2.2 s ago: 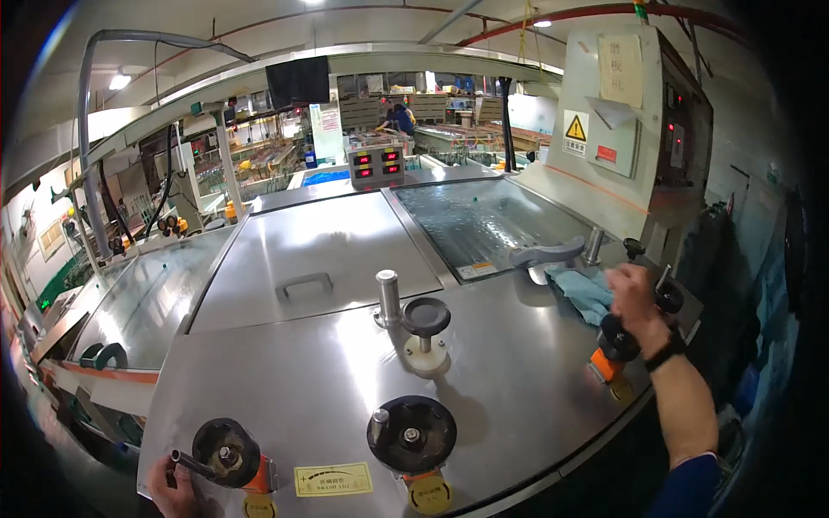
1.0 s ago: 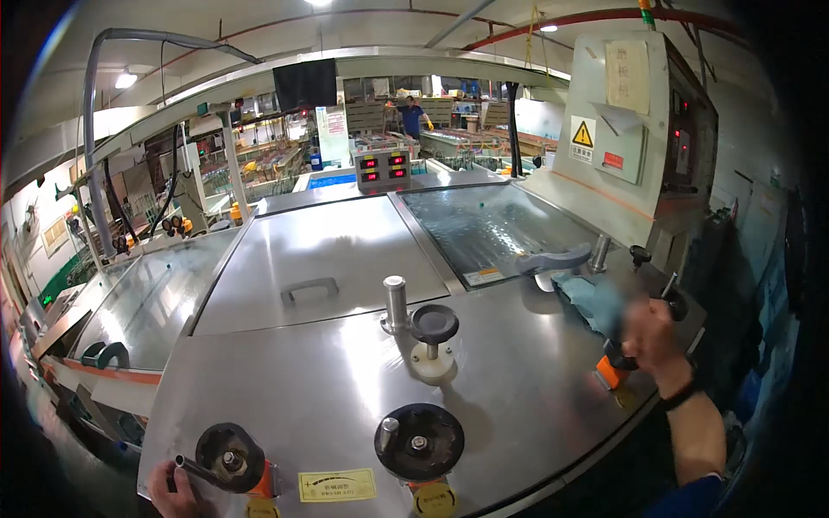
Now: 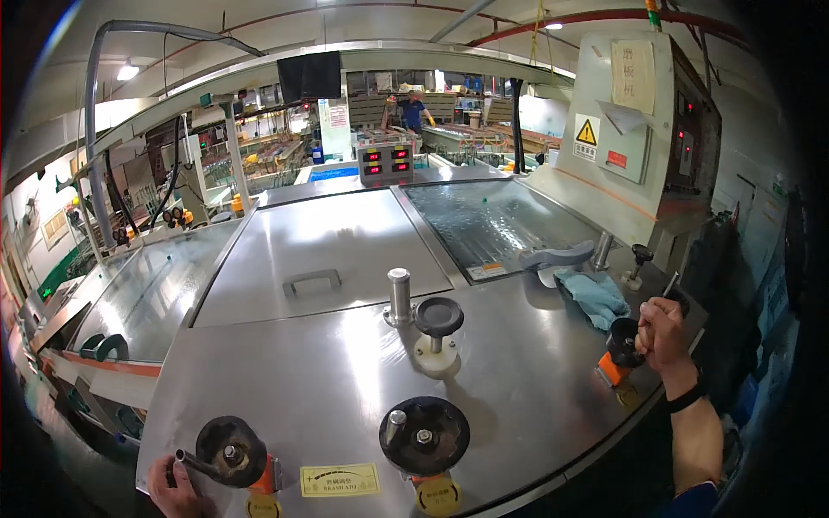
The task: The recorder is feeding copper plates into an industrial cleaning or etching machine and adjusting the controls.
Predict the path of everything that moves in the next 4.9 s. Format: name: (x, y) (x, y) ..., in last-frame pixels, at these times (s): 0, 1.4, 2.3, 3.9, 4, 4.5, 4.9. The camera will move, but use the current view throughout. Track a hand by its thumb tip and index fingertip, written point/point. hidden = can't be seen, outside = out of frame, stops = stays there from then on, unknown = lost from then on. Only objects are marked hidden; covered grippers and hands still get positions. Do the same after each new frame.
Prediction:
left hand: (178, 463)/(172, 456) (228, 420)/(222, 405) (208, 428)/(196, 423) (207, 428)/(207, 424) (230, 423)/(231, 416) (197, 431)/(193, 430) (233, 423)/(229, 411)
right hand: (646, 305)/(649, 326) (613, 330)/(613, 322) (491, 396)/(488, 382) (404, 447)/(392, 420) (402, 447)/(389, 418) (322, 474)/(320, 455) (351, 467)/(346, 458)

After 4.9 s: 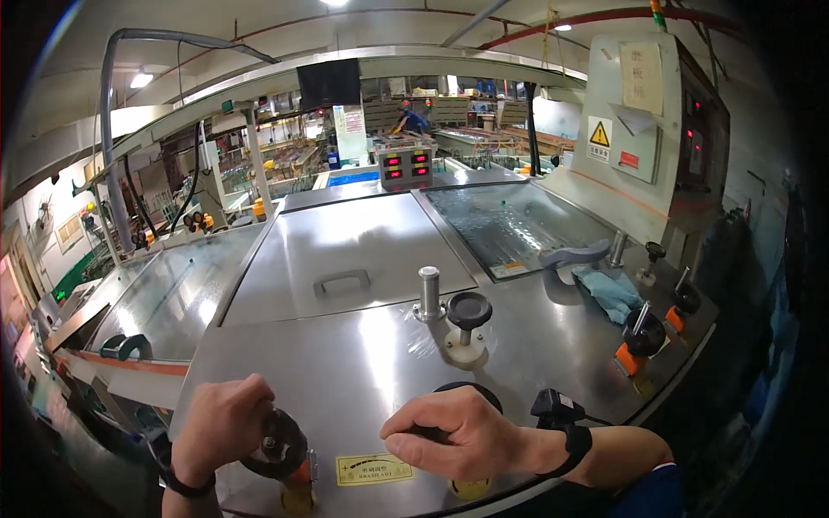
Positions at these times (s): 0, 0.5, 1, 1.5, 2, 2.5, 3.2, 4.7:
black handwheel with metal crank: (464, 412) (457, 418) (472, 424) (475, 421) (460, 415) (478, 421) stops
left hand: (271, 412)/(268, 400) (186, 448)/(178, 434) (203, 465)/(196, 455) (205, 460)/(202, 453) (204, 459)/(204, 454) (201, 463)/(200, 457) (214, 472)/(212, 463) (219, 467)/(218, 457)
right hand: (396, 445)/(390, 437) (452, 436)/(469, 447) (487, 403)/(501, 418) (447, 351)/(464, 370) (430, 433)/(439, 437) (416, 363)/(431, 379) (495, 389)/(505, 410) (519, 363)/(521, 386)

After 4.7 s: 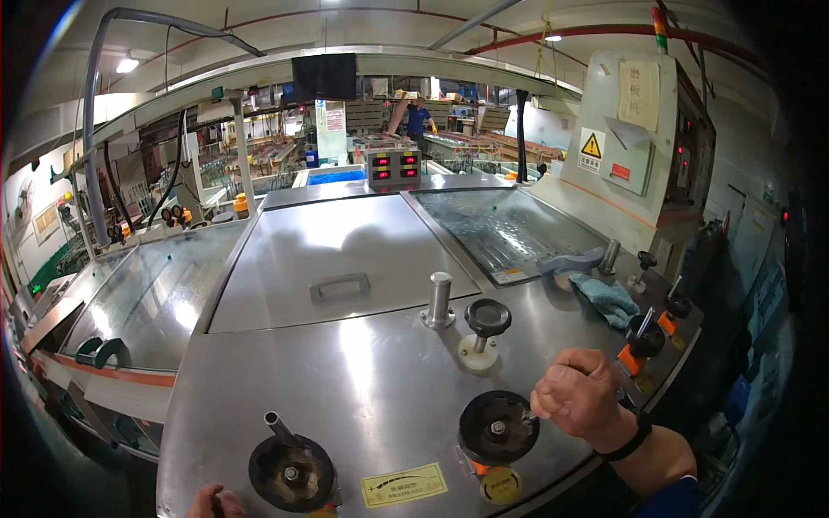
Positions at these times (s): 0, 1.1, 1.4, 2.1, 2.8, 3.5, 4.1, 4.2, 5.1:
left hand: (225, 497)/(222, 487) (219, 495)/(213, 485) (220, 495)/(215, 484) (213, 495)/(213, 488) (218, 497)/(212, 486) (216, 492)/(211, 484) (209, 483)/(205, 480) (206, 479)/(202, 477) (204, 480)/(196, 473)
right hand: (552, 369)/(557, 390) (475, 431)/(473, 440) (471, 445)/(459, 435) (487, 387)/(471, 376) (486, 476)/(462, 448) (656, 301)/(653, 289) (671, 288)/(668, 298) (676, 294)/(672, 303) (660, 269)/(658, 277)

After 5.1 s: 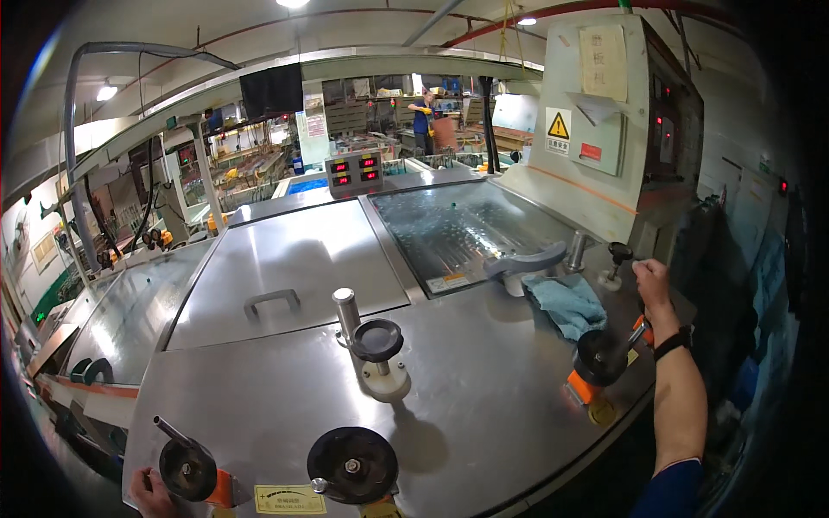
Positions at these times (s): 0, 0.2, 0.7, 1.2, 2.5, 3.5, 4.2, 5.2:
left hand: (153, 474)/(150, 469) (152, 475)/(147, 468) (151, 473)/(148, 472) (146, 476)/(142, 473) (142, 475)/(146, 481) (141, 476)/(145, 481) (147, 477)/(150, 482) (159, 492)/(160, 486)
right hand: (636, 263)/(635, 272) (654, 271)/(652, 283) (641, 273)/(642, 273) (684, 255)/(682, 269) (643, 272)/(652, 257) (663, 274)/(658, 281) (650, 265)/(649, 271) (612, 276)/(616, 266)

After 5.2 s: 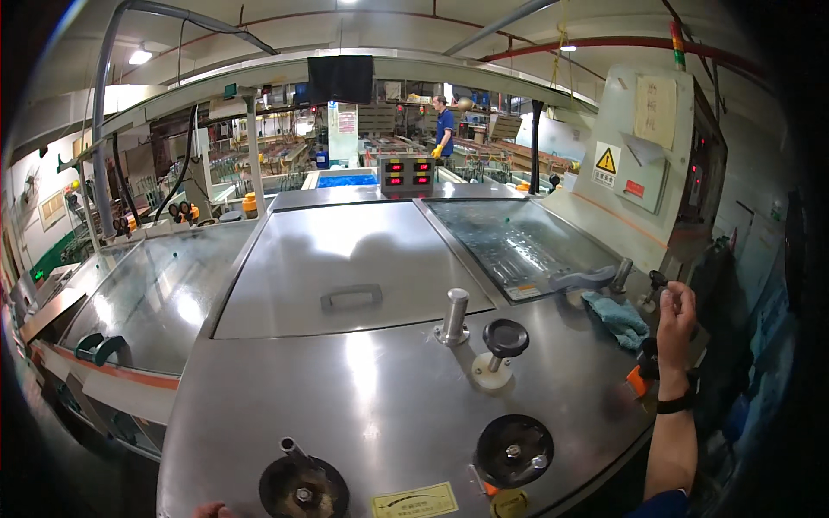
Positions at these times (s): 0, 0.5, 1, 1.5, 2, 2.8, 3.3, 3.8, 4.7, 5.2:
black handwheel with metal crank: (652, 359) (653, 358) (654, 359) (651, 358) (650, 359) (409, 503) hidden hidden hidden hidden
left hand: (221, 514)/(219, 505) outside/(242, 512) (243, 512)/(239, 506) (238, 510)/(232, 502) (239, 513)/(233, 504) (123, 481)/(128, 478) (126, 485)/(131, 484) unknown
right hand: (668, 295)/(669, 287) (682, 312)/(688, 305) (684, 317)/(685, 314) (673, 322)/(667, 334) (652, 299)/(648, 315) (278, 442)/(299, 419) (287, 410)/(298, 418) (100, 385)/(99, 374) (44, 331)/(48, 326) (37, 337)/(40, 341)

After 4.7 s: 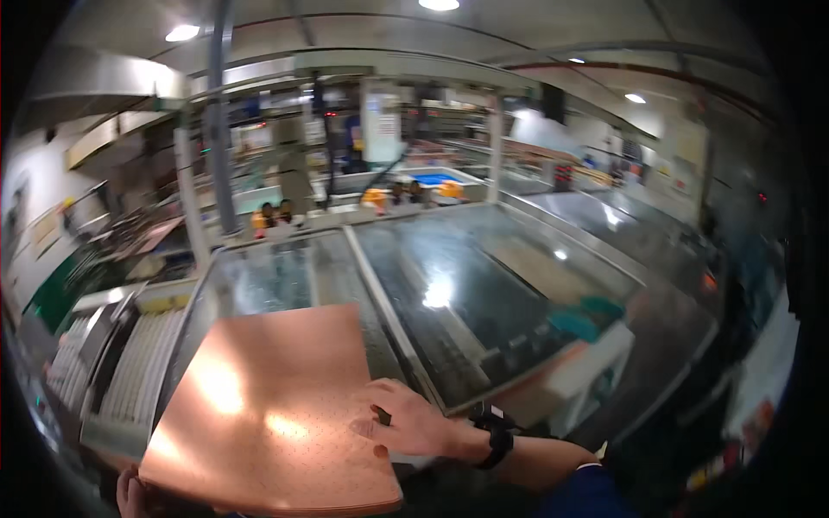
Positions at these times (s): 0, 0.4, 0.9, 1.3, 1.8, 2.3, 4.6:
thin copper plate: (269, 408) (295, 398) (275, 381) (229, 353) (177, 350) (217, 348) hidden
thin copper plate: hidden hidden (284, 441) (284, 441) (284, 441) (284, 441) (150, 323)
left hand: (148, 484)/(144, 472) (169, 437)/(174, 437) (152, 396)/(146, 398) (133, 355)/(136, 355) (129, 380)/(131, 381) (175, 383)/(178, 382) (113, 352)/(118, 342)
right hand: (376, 415)/(378, 392) (376, 446)/(405, 445) (372, 452)/(402, 452) (390, 441)/(423, 440) (410, 442)/(437, 434) (405, 442)/(431, 436) (422, 446)/(439, 453)

